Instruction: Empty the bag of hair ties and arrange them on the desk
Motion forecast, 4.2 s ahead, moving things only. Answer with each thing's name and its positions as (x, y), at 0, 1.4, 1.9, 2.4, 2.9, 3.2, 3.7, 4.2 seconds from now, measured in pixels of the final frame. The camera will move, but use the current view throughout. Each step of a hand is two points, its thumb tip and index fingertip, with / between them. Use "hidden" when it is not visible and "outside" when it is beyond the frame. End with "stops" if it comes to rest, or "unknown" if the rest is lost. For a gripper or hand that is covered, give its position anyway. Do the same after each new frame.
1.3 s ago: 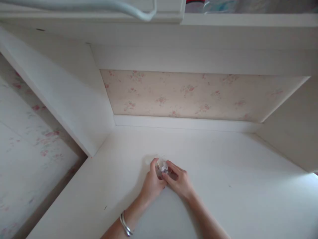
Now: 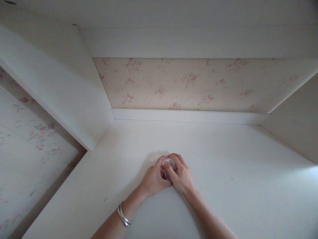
small clear plastic bag: (168, 167) (138, 138) (131, 126) (155, 149) (176, 160) (175, 161) (173, 163) (175, 164)
bunch of colorful hair ties: (167, 171) (136, 141) (133, 136) stops
left hand: (174, 182)/(169, 158) (140, 145)/(134, 130) (127, 134)/(135, 125) (162, 155)/(150, 138) (182, 176)/(166, 152) (182, 178)/(168, 152) (176, 173)/(166, 151) (173, 164)/(168, 153)
right hand: (168, 163)/(166, 158) (181, 153)/(177, 151) (180, 154)/(176, 152) (179, 157)/(180, 148) (173, 163)/(177, 151) (172, 164)/(176, 151) (180, 155)/(178, 150) (182, 154)/(176, 153)

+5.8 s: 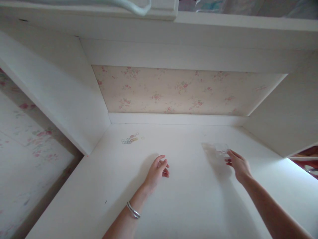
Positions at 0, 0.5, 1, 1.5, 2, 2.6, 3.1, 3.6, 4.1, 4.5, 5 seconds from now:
small clear plastic bag: (219, 153) (224, 154) (229, 156) (234, 158) stops
bunch of colorful hair ties: (130, 139) (130, 139) (130, 139) (130, 139) (130, 139) (132, 137) (139, 137) (146, 137) (175, 153) stops
left hand: (167, 160)/(166, 156) (167, 162)/(167, 160) (167, 163)/(168, 161) (169, 164)/(170, 164) (170, 164)/(170, 165) (139, 137)/(133, 133) (142, 136)/(135, 133) (150, 139)/(148, 135) (175, 156)/(179, 152) (162, 154)/(166, 154) (162, 169)/(166, 171)

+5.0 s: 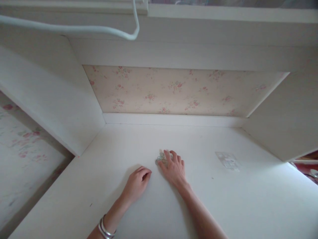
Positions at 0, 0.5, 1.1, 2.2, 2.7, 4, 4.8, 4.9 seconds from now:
yellow hair tie: hidden hidden hidden hidden hidden (159, 169) (150, 176) (149, 177)
left hand: (150, 173)/(154, 174) (150, 174)/(153, 177) (150, 176)/(154, 177) (149, 174)/(153, 174) (151, 176)/(154, 176) (158, 173)/(160, 170) (149, 176)/(150, 178) (148, 178)/(149, 180)
right hand: (162, 161)/(165, 151) (158, 163)/(156, 158) (173, 164)/(171, 164) (176, 163)/(173, 163) (168, 168)/(165, 170) (167, 167)/(165, 166) (165, 171)/(162, 170) (165, 171)/(163, 171)

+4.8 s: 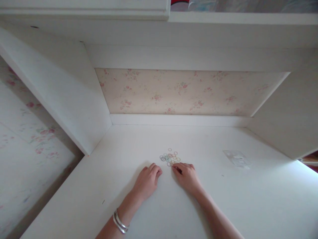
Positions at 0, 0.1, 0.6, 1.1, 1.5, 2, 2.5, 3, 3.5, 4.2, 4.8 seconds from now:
yellow hair tie: (173, 165) (173, 165) (170, 168) (160, 175) (160, 175) hidden hidden hidden hidden hidden hidden
yellow hair tie: hidden hidden hidden hidden hidden hidden (173, 160) (161, 175) stops
yellow hair tie: hidden hidden hidden hidden hidden hidden (179, 161) (179, 162) (180, 162) (180, 163) (162, 174)
left hand: (160, 172)/(161, 175) (159, 174)/(160, 177) (155, 165)/(156, 169) (155, 164)/(157, 168) (158, 167)/(159, 171) (174, 168)/(175, 164) (171, 167)/(173, 169) (160, 175)/(162, 178) (160, 176)/(161, 178) (159, 173)/(161, 175) (153, 169)/(154, 172)
right hand: (175, 168)/(172, 168) (175, 168)/(172, 169) (173, 169)/(170, 171) (164, 176)/(161, 178) (177, 165)/(173, 166) (184, 164)/(178, 160) (183, 163)/(179, 164) (182, 163)/(180, 166) (182, 163)/(179, 166) (182, 163)/(179, 166) (165, 174)/(162, 177)

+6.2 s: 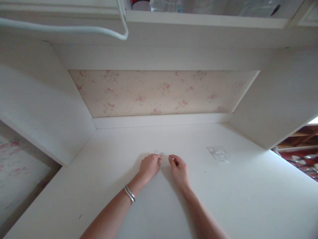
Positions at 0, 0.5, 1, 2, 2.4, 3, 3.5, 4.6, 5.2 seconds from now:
yellow hair tie: (160, 159) (156, 160) (145, 180) stops
pink hair tie: hidden hidden hidden (160, 158) (162, 159) (162, 160) (162, 164) (151, 178) (151, 178)
left hand: (161, 162)/(162, 161) (156, 161)/(157, 163) (144, 179)/(146, 182) (142, 181)/(146, 183) (141, 174)/(142, 176) (138, 169)/(139, 171) (138, 170)/(140, 171) (140, 171)/(141, 172) (154, 161)/(155, 160)
right hand: (171, 158)/(168, 158) (168, 159)/(166, 159) (166, 160)/(164, 161) (163, 166)/(160, 159) (165, 165)/(162, 160) (164, 165)/(162, 160) (163, 166)/(161, 165) (153, 178)/(151, 182) (165, 161)/(163, 162)

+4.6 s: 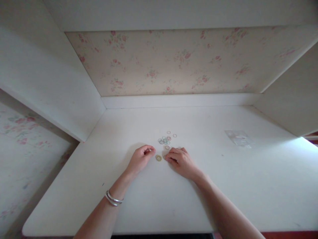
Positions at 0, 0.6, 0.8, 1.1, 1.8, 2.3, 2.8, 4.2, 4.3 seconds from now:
pink hair tie: hidden hidden hidden (168, 140) (166, 156) (166, 157) (165, 156) hidden hidden
pink hair tie: hidden hidden hidden hidden (169, 139) (169, 139) (169, 141) (164, 158) (164, 157)
left hand: (156, 150)/(156, 151) (168, 142)/(169, 141) (171, 140)/(170, 138) (170, 139)/(170, 140) (165, 158)/(166, 158) (165, 158)/(167, 158) (156, 147)/(157, 148) stops
right hand: (168, 157)/(166, 161) (181, 142)/(178, 143) (181, 142)/(178, 142) (181, 142)/(178, 142) (179, 143)/(176, 144) (177, 145)/(174, 144) (174, 145)/(170, 141) (167, 160)/(164, 160) (168, 159)/(165, 158)

